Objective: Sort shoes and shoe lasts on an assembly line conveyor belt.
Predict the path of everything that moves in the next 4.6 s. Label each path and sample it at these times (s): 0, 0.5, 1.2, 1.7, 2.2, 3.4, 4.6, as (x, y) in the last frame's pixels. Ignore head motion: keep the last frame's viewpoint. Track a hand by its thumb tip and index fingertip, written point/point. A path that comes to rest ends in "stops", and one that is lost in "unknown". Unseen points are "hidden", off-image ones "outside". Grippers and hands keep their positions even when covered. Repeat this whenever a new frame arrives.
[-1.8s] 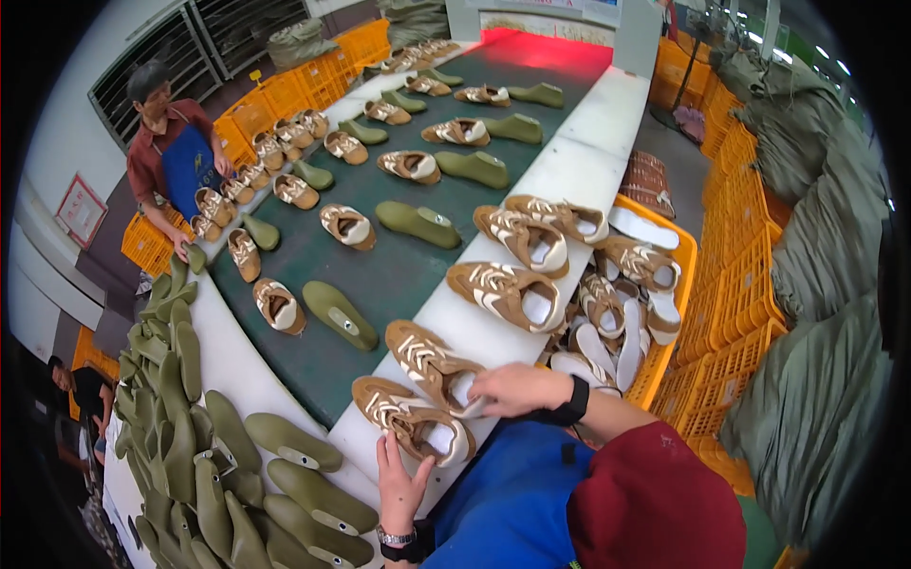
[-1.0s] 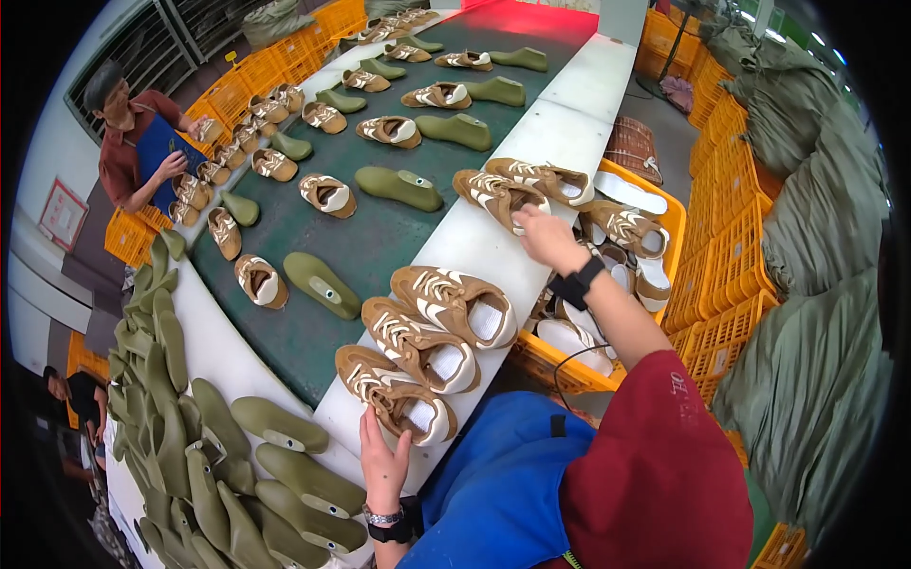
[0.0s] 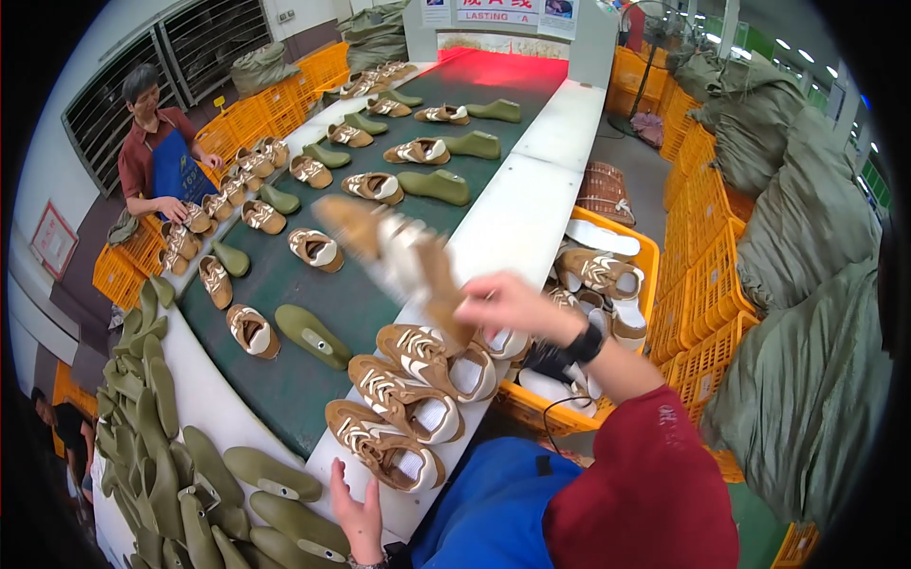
brown sneaker with white stripes: (400, 263) (282, 490) (345, 463) (341, 491) (360, 448) (407, 369) (407, 369)
green plastic shoe last: (272, 474) (272, 474) (272, 474) (272, 474) (272, 474) (265, 471) (280, 378)
left hand: (377, 485)/(336, 461) (321, 507)/(315, 484) (361, 495)/(311, 485) (362, 510)/(336, 503) (342, 517)/(301, 510) (316, 531)/(298, 538) (316, 534)/(302, 539)
right hand: (457, 311)/(460, 318) (357, 525)/(336, 508) (374, 488)/(330, 466) (392, 506)/(357, 506) (396, 440)/(366, 434) (312, 492)/(293, 477) (307, 397)/(303, 400)

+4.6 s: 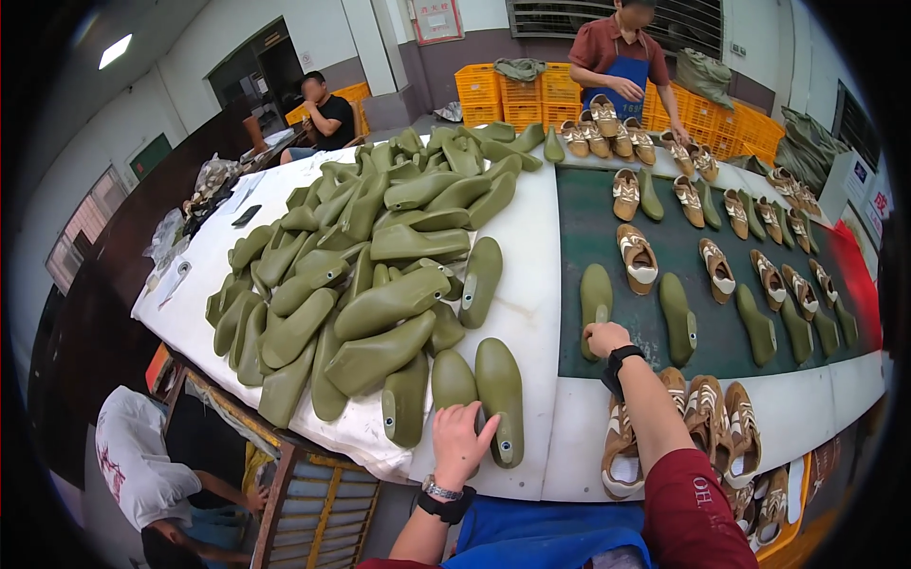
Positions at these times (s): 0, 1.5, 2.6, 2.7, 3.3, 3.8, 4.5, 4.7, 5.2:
brown sneaker with white stripes: (622, 450) (622, 450) (622, 450) (622, 450) (622, 450) (622, 450) (626, 430) (624, 432) (612, 470)
green plastic shoe last: (596, 307) (599, 313) (602, 315) (602, 315) (603, 318) (609, 314) (626, 321) stops
right hand: (595, 341)/(586, 337) (604, 352)/(595, 352) (605, 357)/(598, 357) (605, 357)/(599, 357) (606, 358)/(602, 357) (610, 352)/(605, 353) (625, 501)/(626, 483) (625, 495)/(623, 482) (641, 496)/(633, 486)

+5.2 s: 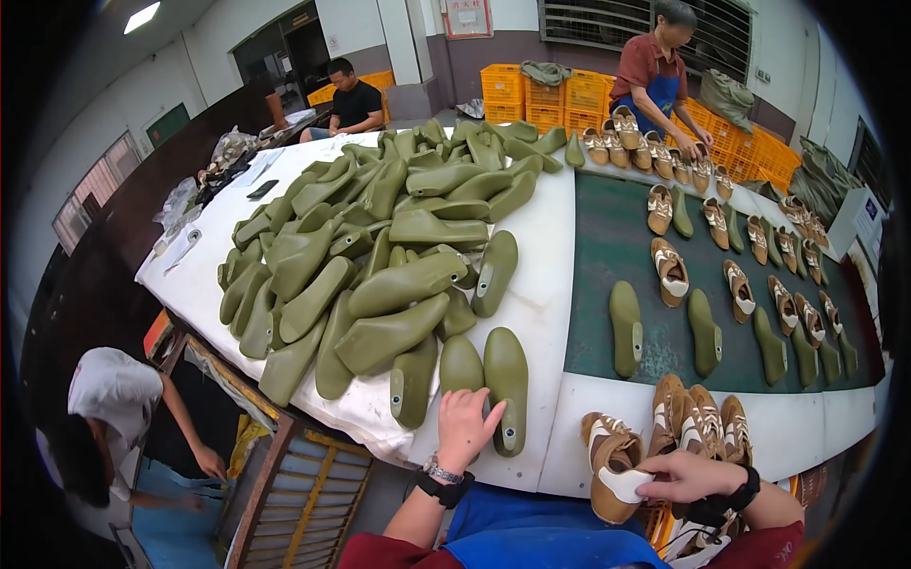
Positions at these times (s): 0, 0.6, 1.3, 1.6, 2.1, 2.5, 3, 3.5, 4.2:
brown sneaker with white stripes: (615, 464) (610, 245) (605, 268) (615, 274) (619, 262) (651, 245) stops
green plastic shoe last: (505, 390) (505, 390) (505, 390) (505, 390) (505, 390) (505, 390) (544, 382) (570, 383) (571, 378)
green plastic shoe last: (461, 378) (461, 378) (461, 378) (461, 378) (461, 378) (460, 386) (499, 386) (526, 384) (527, 391)
green plastic shoe last: (413, 381) (413, 381) (413, 381) (413, 381) (413, 381) (413, 381) (413, 381) (413, 381) (443, 394)
left hand: (502, 405)/(487, 393) (503, 407)/(487, 393) (492, 410)/(483, 397) (475, 402)/(467, 391) (472, 421)/(465, 409) (475, 421)/(462, 402) (510, 415)/(493, 390) (526, 400)/(514, 383) (441, 414)/(417, 384)
right hand: (640, 493)/(631, 484) (628, 275)/(631, 263) (602, 306)/(595, 286) (511, 361)/(498, 348) (586, 317)/(584, 318) (545, 324)/(544, 311) (514, 413)/(520, 399) (533, 395)/(534, 382) (534, 396)/(533, 385)

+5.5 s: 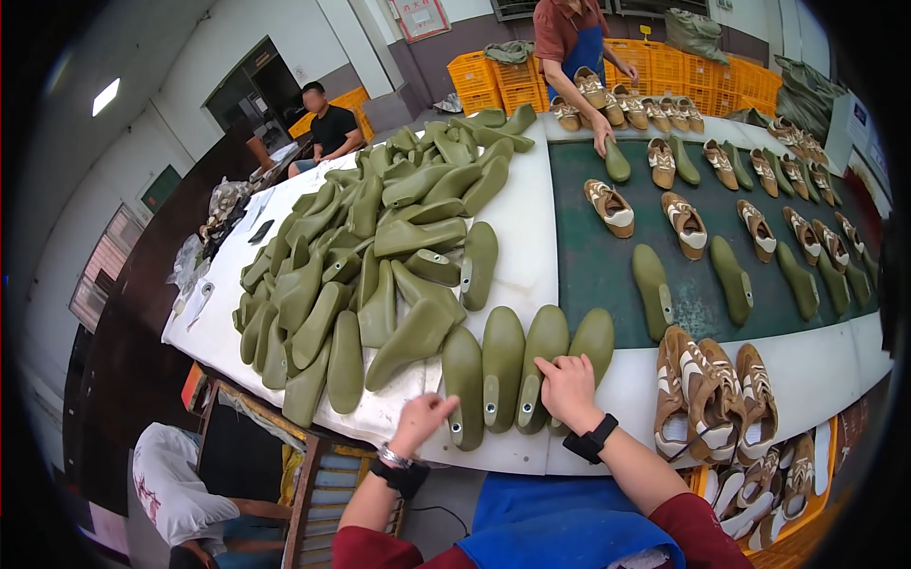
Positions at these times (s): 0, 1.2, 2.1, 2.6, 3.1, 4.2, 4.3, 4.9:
green plastic shoe last: (410, 343) (414, 385) (423, 379) stops
left hand: (461, 409)/(439, 409) (429, 415)/(402, 397) (502, 393)/(480, 372) stops

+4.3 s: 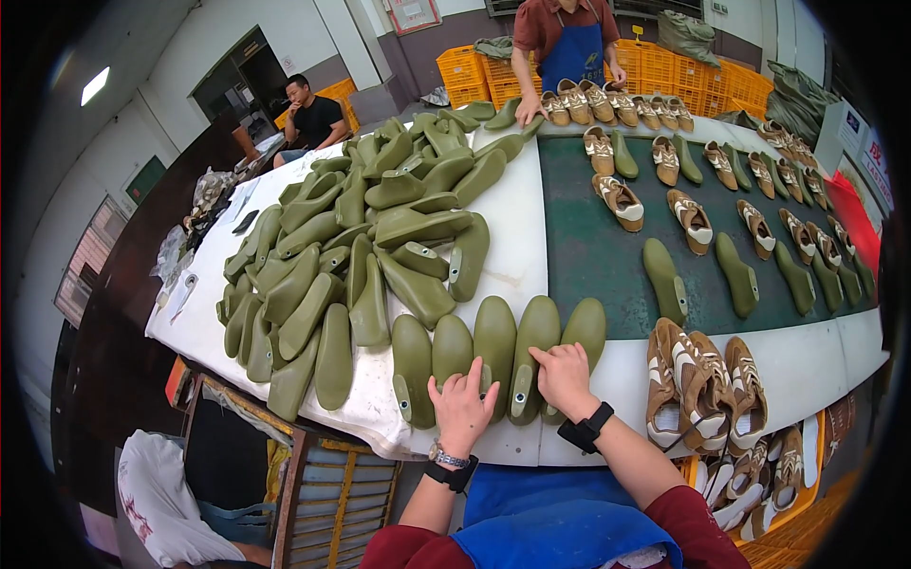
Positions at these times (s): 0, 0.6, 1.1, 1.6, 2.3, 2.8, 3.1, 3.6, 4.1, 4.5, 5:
brown sneaker with white stripes: (705, 391) (705, 391) (705, 391) (705, 391) (705, 391) (704, 385) (697, 354) (605, 279) (556, 230) (553, 219) (559, 229)
green plastic shoe last: (581, 349) (581, 357) (573, 282) (572, 280) (596, 283) stops
left hand: (494, 385)/(478, 359) (497, 387)/(480, 361) (493, 387)/(478, 359) (490, 388)/(474, 361) (496, 388)/(479, 360) (495, 387)/(479, 359) (495, 389)/(478, 362) (476, 396)/(454, 369) (470, 405)/(452, 385) (466, 405)/(452, 387) (463, 399)/(451, 383)
right hand: (545, 364)/(535, 352) (567, 399)/(569, 362) (578, 302)/(573, 276) (568, 301)/(564, 280) (709, 451)/(718, 415) (717, 426)/(726, 399) (725, 405)/(732, 372) (626, 295)/(625, 274) (554, 248)/(559, 235) (562, 243)/(563, 219) (601, 568)/outside

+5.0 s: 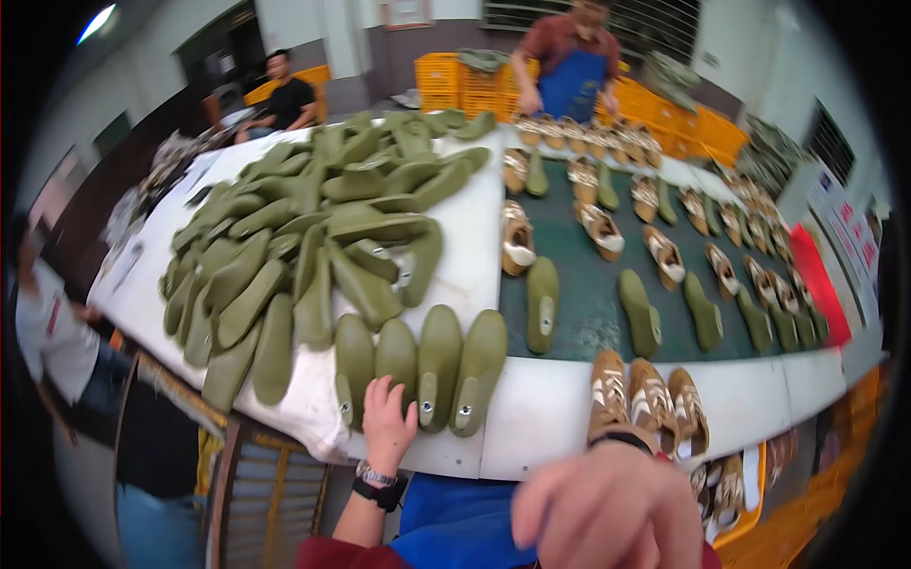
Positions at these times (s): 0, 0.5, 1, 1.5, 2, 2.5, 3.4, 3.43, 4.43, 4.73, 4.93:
green plastic shoe last: (478, 371) (478, 371) (478, 371) (478, 371) (478, 371) (542, 370) (552, 370) stops
green plastic shoe last: (438, 366) (438, 366) (438, 366) (438, 366) (438, 366) (499, 362) (505, 369) stops
green plastic shoe last: (396, 361) (396, 361) (396, 361) (396, 361) (425, 368) (456, 373) (464, 367) stops
green plastic shoe last: (364, 290) (364, 290) (364, 290) (364, 290) (364, 290) (364, 290) (364, 290) (378, 281) (369, 364) stops
left hand: (414, 405)/(402, 387) (414, 394)/(389, 370) (416, 393)/(393, 366) (415, 387)/(394, 359) (407, 401)/(389, 373) (443, 395)/(428, 364) (404, 347)/(395, 315) (400, 333)/(393, 299) (359, 376)/(332, 344) (339, 336)/(304, 304) (323, 351)/(294, 312)

